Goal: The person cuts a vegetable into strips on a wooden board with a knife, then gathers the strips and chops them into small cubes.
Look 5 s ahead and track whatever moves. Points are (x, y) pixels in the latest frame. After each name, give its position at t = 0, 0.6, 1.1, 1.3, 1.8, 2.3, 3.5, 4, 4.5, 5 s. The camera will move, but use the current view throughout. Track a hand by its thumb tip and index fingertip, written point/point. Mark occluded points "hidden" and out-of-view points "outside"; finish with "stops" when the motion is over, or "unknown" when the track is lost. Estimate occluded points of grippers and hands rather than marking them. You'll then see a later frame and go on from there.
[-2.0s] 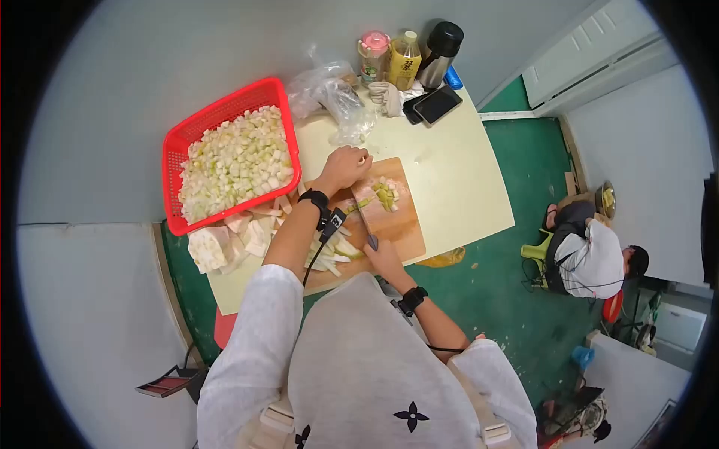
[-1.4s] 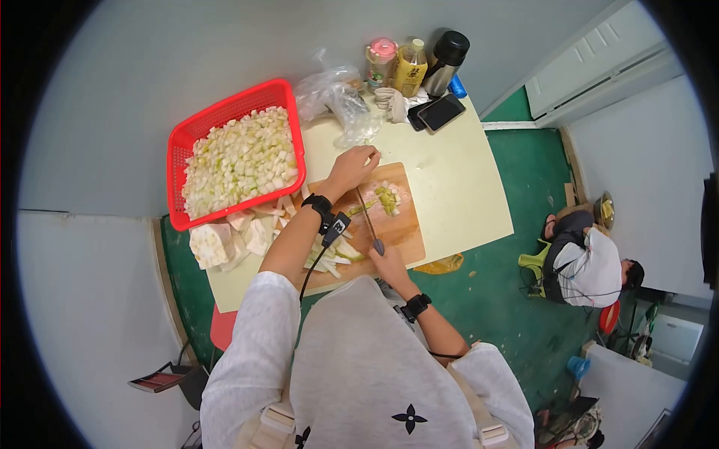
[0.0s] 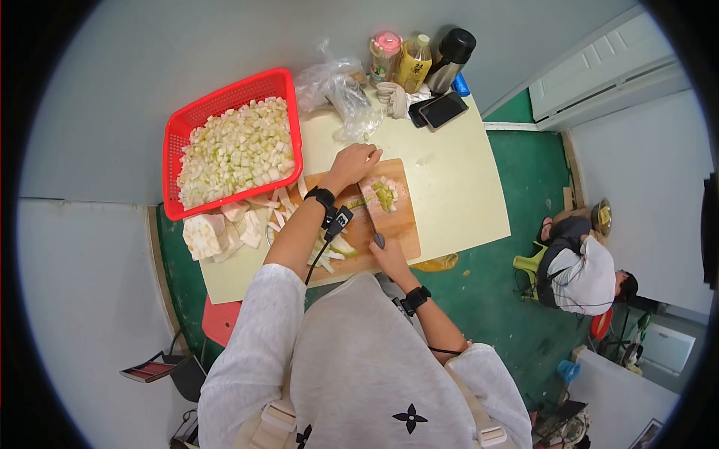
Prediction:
cleaver with dark blade: (370, 216) (410, 203) (446, 218) (453, 223) (455, 217) (459, 218) (408, 213) (402, 210) (395, 216) (384, 219)
small bunch of green vegetable cubes: (355, 204) (355, 204) (355, 204) (355, 204) (363, 198) (375, 192) hidden hidden hidden hidden
thin pale vegetable strip: hidden hidden hidden hidden hidden hidden (340, 225) (346, 213) (354, 209) (352, 206)
left hand: (379, 153)/(372, 156) (320, 194)/(322, 187) (319, 196)/(320, 183) (326, 204)/(326, 193) (357, 213)/(354, 199) (367, 203)/(359, 193) (334, 225)/(335, 219) (342, 210)/(340, 207) (344, 211)/(345, 205) (338, 208)/(337, 202)
right hand: (371, 241)/(379, 253) (409, 240)/(415, 252) (440, 252)/(443, 267) (447, 257)/(450, 271) (450, 252)/(454, 265) (455, 254)/(459, 267) (413, 254)/(420, 266) (411, 252)/(415, 259) (406, 258)/(411, 265) (396, 260)/(401, 267)

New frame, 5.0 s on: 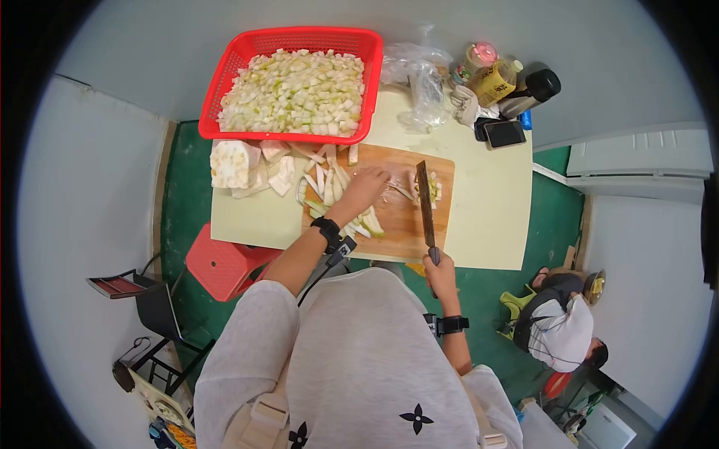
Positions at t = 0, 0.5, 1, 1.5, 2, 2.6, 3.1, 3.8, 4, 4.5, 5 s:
cleaver with dark blade: (427, 213) (414, 209) (410, 203) (400, 199) (423, 198) (426, 209) (419, 211) (419, 213) (408, 212) (428, 214) (410, 203)
pale vegetable strip: hidden hidden hidden hidden hidden (368, 190) (365, 187) (382, 189) (368, 188) (373, 186) (395, 189)
left hand: (385, 186)/(385, 180) (389, 200)/(390, 194) (386, 201)/(387, 196) (381, 201)/(383, 195) (385, 194)/(386, 192) (367, 178)/(367, 174) (358, 179)/(359, 175) (378, 191)/(381, 186) (363, 180)/(366, 174) (363, 187)/(364, 178) (387, 196)/(390, 187)
right hand: (426, 256)/(427, 264) (408, 247)/(410, 257) (402, 239)/(403, 249) (393, 234)/(395, 247) (411, 236)/(410, 245) (421, 247)/(422, 256) (420, 252)/(421, 260) (417, 254)/(419, 263) (411, 253)/(412, 263) (423, 252)/(424, 262) (409, 245)/(409, 256)

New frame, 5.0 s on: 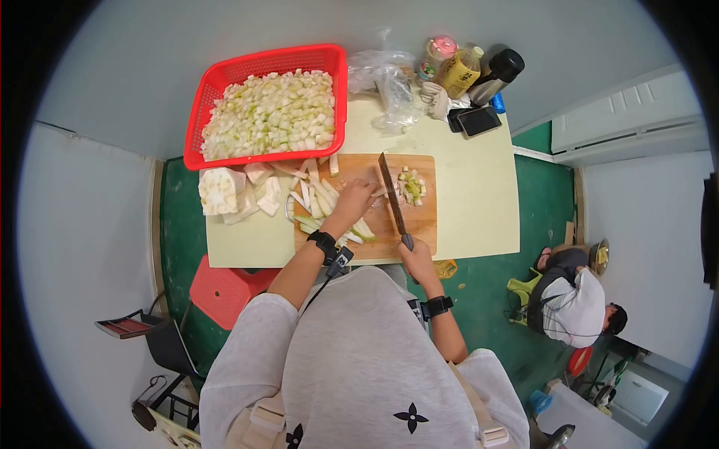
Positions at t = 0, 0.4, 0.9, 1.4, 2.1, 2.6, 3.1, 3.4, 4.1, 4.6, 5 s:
cleaver with dark blade: (394, 202) (393, 202) (392, 199) (393, 201) (387, 204) (401, 201) (391, 204) (385, 206) (385, 212) (402, 216) (408, 213)
right hand: (399, 243)/(402, 253) (398, 240)/(404, 253) (397, 238)/(401, 249) (398, 241)/(402, 251) (394, 244)/(398, 254) (400, 240)/(402, 251) (397, 246)/(401, 256) (393, 247)/(393, 253) (387, 243)/(393, 248) (402, 247)/(408, 252) (410, 239)/(413, 238)

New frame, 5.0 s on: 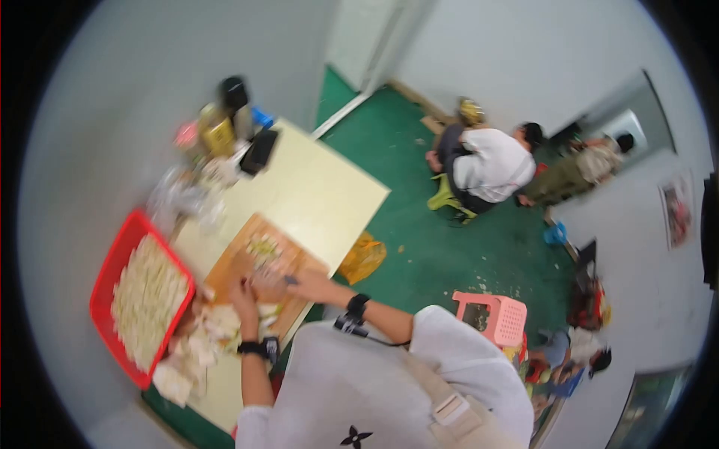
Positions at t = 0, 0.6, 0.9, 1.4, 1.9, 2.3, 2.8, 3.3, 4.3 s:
cleaver with dark blade: (267, 273) (258, 276) (255, 281) (255, 280) (257, 281) (258, 282) (260, 281) (272, 265) (281, 256)
left hand: (247, 280)/(246, 281) (240, 287)/(237, 286) (239, 287)/(237, 286) (227, 284)/(216, 268) (229, 287)/(220, 262) (229, 287)/(220, 263) (230, 287)/(222, 264) (244, 280)/(238, 272) (246, 263)/(249, 257)
right hand: (286, 287)/(292, 282) (288, 294)/(302, 299) (285, 298)/(297, 302) (288, 298)/(300, 300) (286, 298)/(300, 302) (288, 297)/(302, 299) (288, 298)/(301, 299) (297, 285)/(313, 292) (308, 279)/(322, 288)

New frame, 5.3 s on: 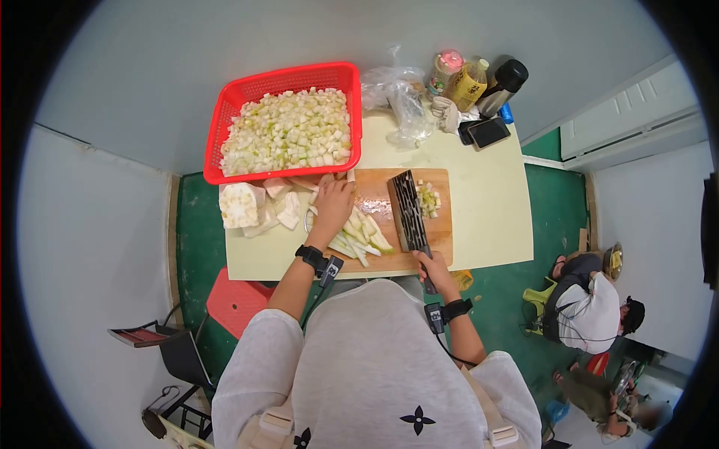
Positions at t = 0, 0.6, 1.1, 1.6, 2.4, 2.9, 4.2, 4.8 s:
cleaver with dark blade: (411, 221) (433, 226) (440, 222) (428, 224) (408, 215) (405, 212) stops
short white vegetable strip: (349, 176) (376, 188) (378, 206) (395, 204) stops
left hand: (351, 196)/(353, 187) (374, 203)/(378, 193) (368, 205)/(371, 196) (391, 208)/(390, 203) stops
right hand: (415, 251)/(420, 265) (433, 256)/(437, 270) (438, 255)/(441, 269) (429, 258)/(433, 273) (410, 253)/(416, 261) (407, 249)/(414, 258) (412, 251)/(415, 261) (407, 247)/(414, 257)

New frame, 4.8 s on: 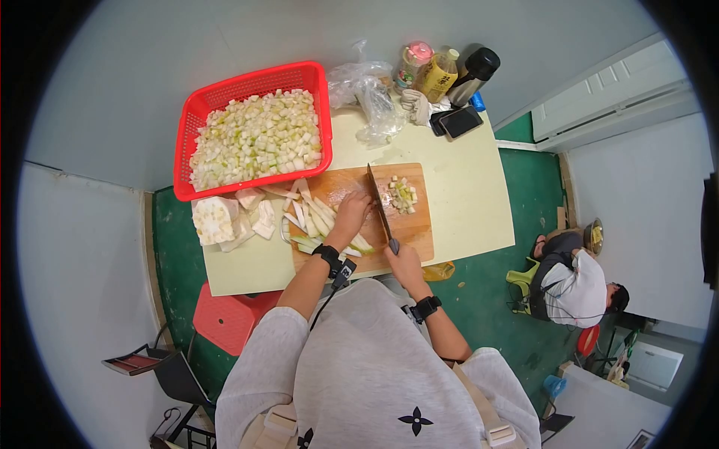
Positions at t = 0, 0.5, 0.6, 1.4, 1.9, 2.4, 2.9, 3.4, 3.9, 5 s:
short white vegetable strip: (372, 203) (368, 203) (368, 204) (365, 204) (353, 204) (364, 201) stops
left hand: (370, 206)/(368, 204) (360, 208)/(358, 203) (361, 207)/(360, 203) (363, 207)/(362, 202) (346, 213)/(348, 202) (356, 209)/(358, 198) stops
right hand: (387, 246)/(396, 256) (392, 242)/(397, 254) (393, 242)/(398, 255) (383, 247)/(390, 258) (393, 238)/(401, 250) (389, 243)/(392, 249) (396, 236)/(404, 242) (393, 238)/(400, 249) stops

